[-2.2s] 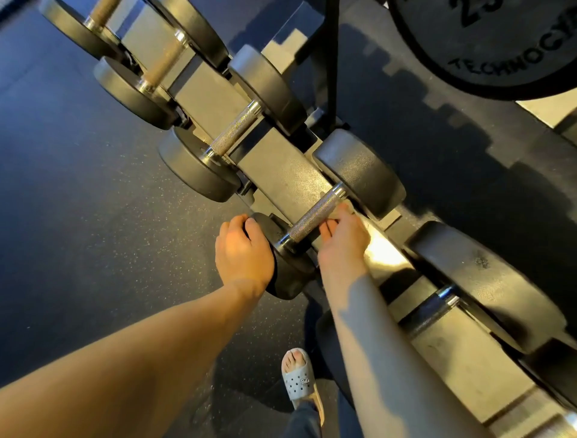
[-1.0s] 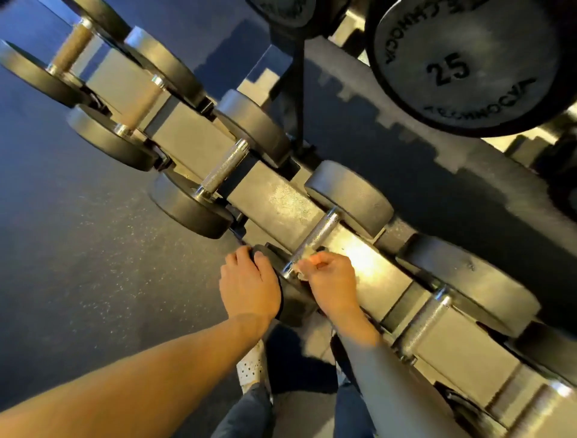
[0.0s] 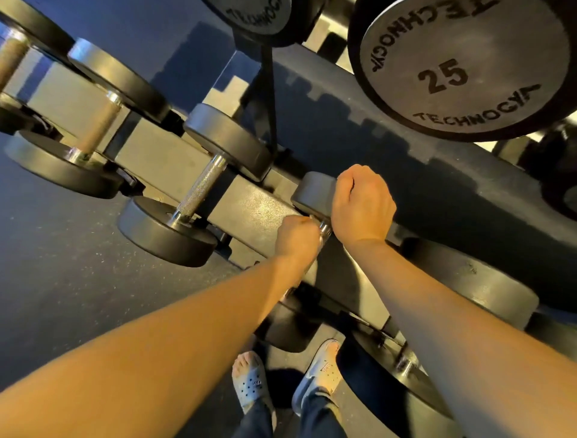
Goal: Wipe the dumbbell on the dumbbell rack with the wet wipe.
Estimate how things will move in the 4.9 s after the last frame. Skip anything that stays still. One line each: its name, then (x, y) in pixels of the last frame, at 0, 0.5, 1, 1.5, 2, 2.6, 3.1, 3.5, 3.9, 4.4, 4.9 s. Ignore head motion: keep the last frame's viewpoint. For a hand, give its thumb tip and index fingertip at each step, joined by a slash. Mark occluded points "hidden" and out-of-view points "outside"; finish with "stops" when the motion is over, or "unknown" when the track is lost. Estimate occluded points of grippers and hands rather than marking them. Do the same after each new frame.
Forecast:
crumpled white wet wipe: (311, 234) (305, 238) (306, 247) (322, 253) (316, 241) (308, 223) (308, 239) (299, 240) (309, 244) (322, 249) (330, 241)
left hand: (309, 231)/(316, 238) (306, 237)/(304, 254) (311, 255)/(299, 254) (320, 247)/(316, 245) (320, 231)/(310, 231) (309, 225)/(312, 221) (302, 236)/(310, 244) (298, 242)/(300, 248) (282, 277)/(274, 285) (311, 250)/(315, 244) (279, 260)/(273, 251)
right hand: (352, 173)/(340, 188) (348, 172)/(342, 188) (347, 173)/(341, 189) (347, 173)/(342, 188) (347, 173)/(342, 191) (347, 173)/(342, 190) (347, 173)/(342, 188) (348, 172)/(343, 187) (347, 173)/(342, 188) (358, 219)/(361, 218) (336, 243)/(333, 242)

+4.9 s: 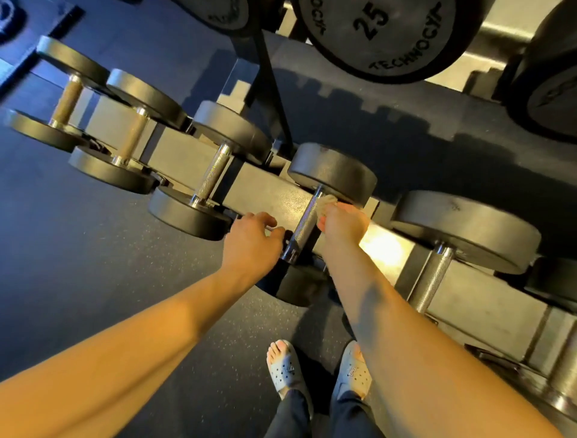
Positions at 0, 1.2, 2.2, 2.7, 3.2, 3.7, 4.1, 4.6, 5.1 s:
crumpled white wet wipe: (325, 205) (332, 205) (305, 254) (297, 247) (232, 207) (190, 196) (191, 193) (193, 191) (195, 188)
left hand: (277, 224)/(274, 219) (287, 246)/(286, 248) (277, 244)/(277, 239) (277, 242)/(278, 239) (212, 211)/(220, 210) (156, 186)/(163, 186) (159, 183)/(159, 183) stops
right hand: (331, 207)/(327, 205) (330, 218)/(327, 214) (302, 251)/(308, 265) (293, 247)/(299, 262) (224, 209)/(226, 205) (192, 194)/(189, 194) (187, 191)/(181, 187) (194, 194)/(188, 190) (201, 186)/(202, 186)

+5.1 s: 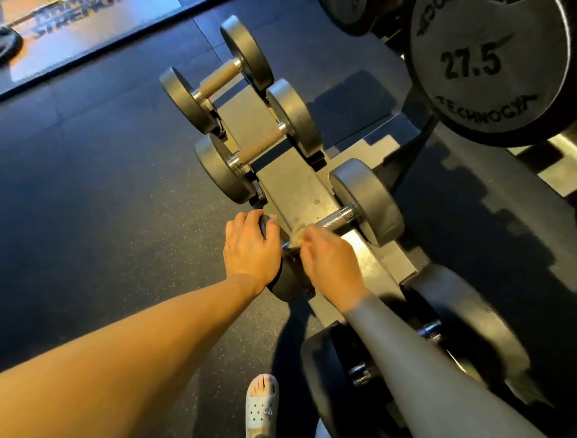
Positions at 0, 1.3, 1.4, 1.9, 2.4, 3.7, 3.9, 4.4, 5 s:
crumpled white wet wipe: (297, 238) (289, 230) (292, 233) (308, 250) (305, 249) (327, 235) (332, 235) (330, 228) (315, 240)
left hand: (269, 217)/(264, 213) (268, 222)/(263, 213) (268, 221)/(262, 212) (269, 222)/(262, 211) (269, 223)/(263, 211) (270, 223)/(262, 211) (269, 223)/(262, 211) (270, 224)/(262, 210) (285, 232)/(280, 231)
right hand: (304, 240)/(304, 239) (289, 245)/(290, 249) (284, 234)/(287, 239) (283, 234)/(291, 242) (282, 237)/(293, 243) (326, 240)/(323, 229) (333, 236)/(326, 239) (340, 220)/(332, 232) (319, 240)/(313, 247)

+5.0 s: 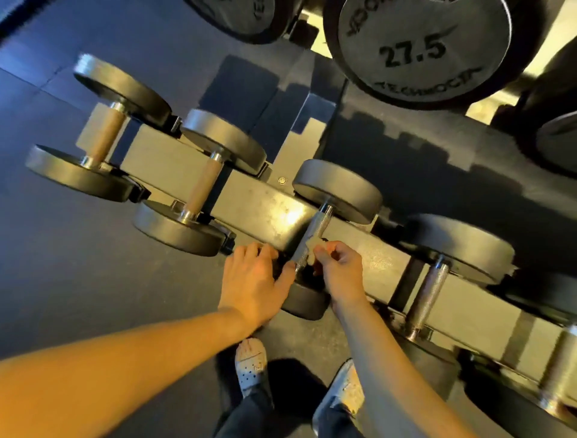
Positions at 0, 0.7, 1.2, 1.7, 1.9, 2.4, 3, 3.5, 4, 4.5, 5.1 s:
crumpled white wet wipe: (314, 249) (324, 208) hidden hidden hidden (312, 217) (320, 209) (322, 214) (325, 219) (317, 211) (302, 229)
left hand: (292, 261)/(279, 260) (313, 212)/(320, 220) (323, 203)/(332, 212) (320, 206)/(321, 209) unknown
right hand: (318, 247)/(315, 256) (365, 157)/(355, 166) (340, 153)/(336, 174) (341, 155)/(336, 174) (341, 157)/(336, 173) (338, 156)/(335, 172) (344, 159)/(341, 175) stops

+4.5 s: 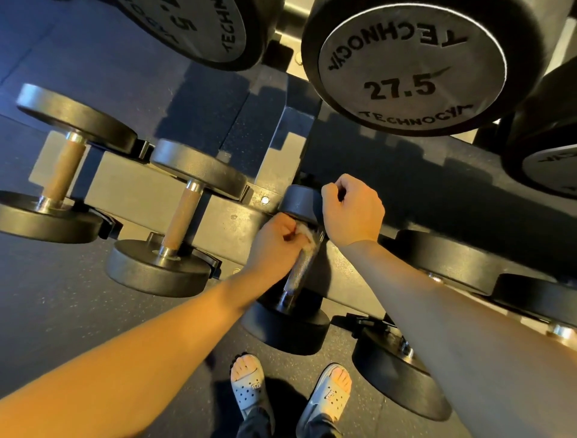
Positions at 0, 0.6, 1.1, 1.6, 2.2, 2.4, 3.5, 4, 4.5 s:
crumpled white wet wipe: (306, 237) (292, 256) (279, 252) (262, 246) (175, 239) (169, 249) (171, 249) (180, 245) (185, 249)
left hand: (302, 234)/(302, 241) (286, 248)/(289, 262) (314, 279)/(313, 277) (256, 255)/(258, 258) (115, 240)/(125, 244) (113, 234)/(131, 242) (118, 239)/(120, 234) (113, 238)/(116, 233) (111, 243)/(118, 236)
right hand: (329, 182)/(328, 199) (332, 183)/(329, 200) (334, 182)/(332, 202) (247, 245)/(245, 230) (175, 232)/(178, 228) (163, 245)/(161, 243) (175, 245)/(176, 245) (177, 244)/(180, 245) (185, 253)/(185, 250)

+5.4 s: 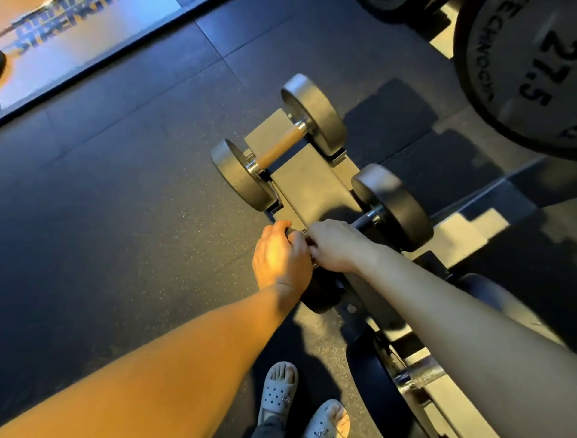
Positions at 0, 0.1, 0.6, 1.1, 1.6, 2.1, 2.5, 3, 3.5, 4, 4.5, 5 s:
left hand: (293, 231)/(296, 229) (293, 231)/(298, 230) (293, 228)/(293, 224) (287, 229)/(287, 220) (287, 229)/(289, 222) (291, 233)/(293, 227) (302, 233)/(299, 228) (349, 226)/(356, 216) (370, 208)/(371, 221) (367, 205)/(369, 219) (382, 223)/(387, 224) (365, 209)/(364, 223)
right hand: (307, 244)/(309, 246) (316, 255)/(313, 256) (330, 257)/(322, 257) (365, 236)/(355, 229) (366, 244)/(375, 227) (369, 224)/(361, 217) (364, 240)/(372, 226) (350, 209)/(342, 213) (370, 165)/(373, 170) stops

